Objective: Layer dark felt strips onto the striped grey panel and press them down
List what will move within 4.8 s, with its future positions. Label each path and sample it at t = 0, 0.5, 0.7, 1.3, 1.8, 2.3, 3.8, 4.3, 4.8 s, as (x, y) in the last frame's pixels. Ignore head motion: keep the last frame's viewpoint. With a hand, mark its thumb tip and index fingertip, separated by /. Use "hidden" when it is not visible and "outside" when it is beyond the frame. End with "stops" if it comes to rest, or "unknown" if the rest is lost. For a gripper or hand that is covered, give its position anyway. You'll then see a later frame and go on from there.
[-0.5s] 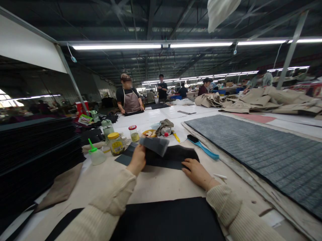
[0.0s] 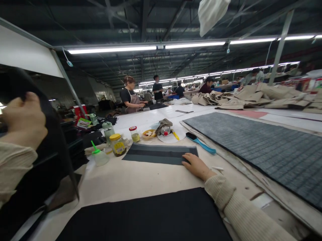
black fabric panel with grey-striped back: (156, 165) (146, 190) (146, 188) (149, 188) (149, 188) (150, 188) (146, 188) (149, 188) (152, 189)
right hand: (184, 162)/(182, 157) (194, 162)/(193, 170) (194, 171)/(193, 172) (203, 170)/(203, 167) (203, 170)/(203, 166) (203, 168)/(197, 163) (183, 173)/(179, 174) (171, 174)/(170, 177) (162, 176)/(161, 178)

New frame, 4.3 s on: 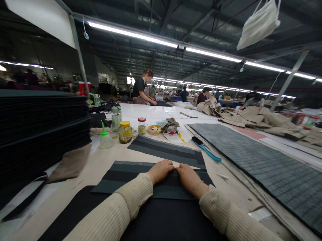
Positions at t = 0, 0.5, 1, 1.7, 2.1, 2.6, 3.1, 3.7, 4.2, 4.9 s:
black fabric panel with grey-striped back: (153, 181) (157, 182) (159, 181) (167, 183) (169, 182) (170, 182) (165, 183) (165, 183) (167, 184) (149, 180)
left hand: (171, 170)/(175, 172) (163, 169)/(166, 171) (155, 170)/(157, 172) (140, 168)/(143, 169) (135, 168)/(138, 169) (128, 167)/(131, 169) (117, 167)/(122, 168) (110, 169)/(115, 169) (104, 165)/(110, 162) (101, 164)/(103, 162)
right hand: (180, 172)/(177, 174) (170, 172)/(167, 173) (163, 171)/(160, 172) (154, 171)/(150, 173) (143, 170)/(141, 172) (136, 169)/(133, 172) (128, 168)/(126, 171) (120, 169)/(116, 172) (120, 169)/(121, 167) (169, 165)/(169, 168)

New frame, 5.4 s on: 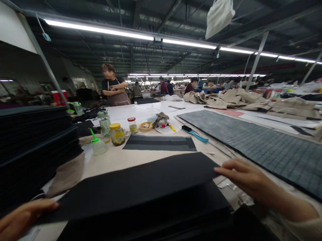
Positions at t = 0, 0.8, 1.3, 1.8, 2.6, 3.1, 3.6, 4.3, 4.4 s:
black fabric panel with grey-striped back: (143, 184) (189, 178) stops
black fabric panel with grey-striped back: (160, 143) (162, 142) (160, 150) (151, 170) stops
right hand: (226, 178)/(213, 172) (187, 148)/(184, 151) (187, 152)/(185, 154) (191, 152)/(191, 155) (192, 152)/(189, 152) (195, 149)/(191, 146) (192, 150)/(186, 145) (190, 150)/(186, 152) (190, 149)/(186, 152)

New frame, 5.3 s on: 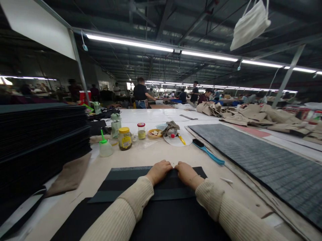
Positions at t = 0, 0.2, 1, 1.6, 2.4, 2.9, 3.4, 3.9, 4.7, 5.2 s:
black fabric panel with grey-striped back: (153, 184) (155, 184) (156, 185) (158, 184) (161, 185) (159, 186) (158, 187) (159, 187) (145, 174) (141, 237)
left hand: (170, 169)/(173, 171) (167, 169)/(170, 171) (152, 171)/(155, 172) (142, 172)/(145, 173) (126, 172)/(130, 175) (117, 174)/(121, 175) (106, 175)/(112, 176) (101, 176)/(108, 177) (90, 160)/(95, 158) unknown
right hand: (181, 170)/(177, 172) (178, 171)/(175, 173) (163, 171)/(161, 173) (152, 172)/(150, 174) (142, 173)/(139, 176) (132, 174)/(129, 177) (122, 175)/(120, 178) (115, 175)/(113, 177) (179, 161)/(179, 161) outside

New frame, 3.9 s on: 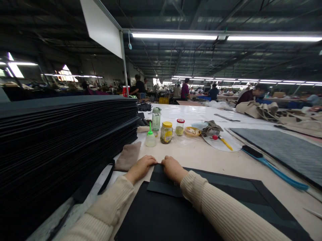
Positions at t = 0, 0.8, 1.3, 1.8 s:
black fabric panel with grey-striped back: (211, 190) (204, 174) outside outside
left hand: (152, 163)/(158, 165) (151, 147)/(152, 146) unknown
right hand: (165, 166)/(161, 167) (249, 171)/(244, 170) outside outside/(287, 218)

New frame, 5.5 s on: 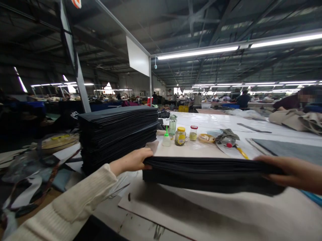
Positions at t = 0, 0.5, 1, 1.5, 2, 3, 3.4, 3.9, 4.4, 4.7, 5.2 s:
short stack of black fabric panels: (211, 174) (195, 165) (199, 163) (220, 146) (232, 149) (294, 164) stops
left hand: (149, 167)/(151, 162) (152, 167)/(161, 165) (149, 167)/(160, 162) (169, 144)/(175, 143) (181, 149)/(187, 148) (250, 196)/(252, 195) (250, 196)/(251, 195) (248, 196)/(249, 194) stops
right hand: (259, 167)/(248, 159) (243, 183)/(231, 177) (244, 185)/(229, 177) (262, 167)/(250, 160) (274, 179)/(259, 170) outside unknown

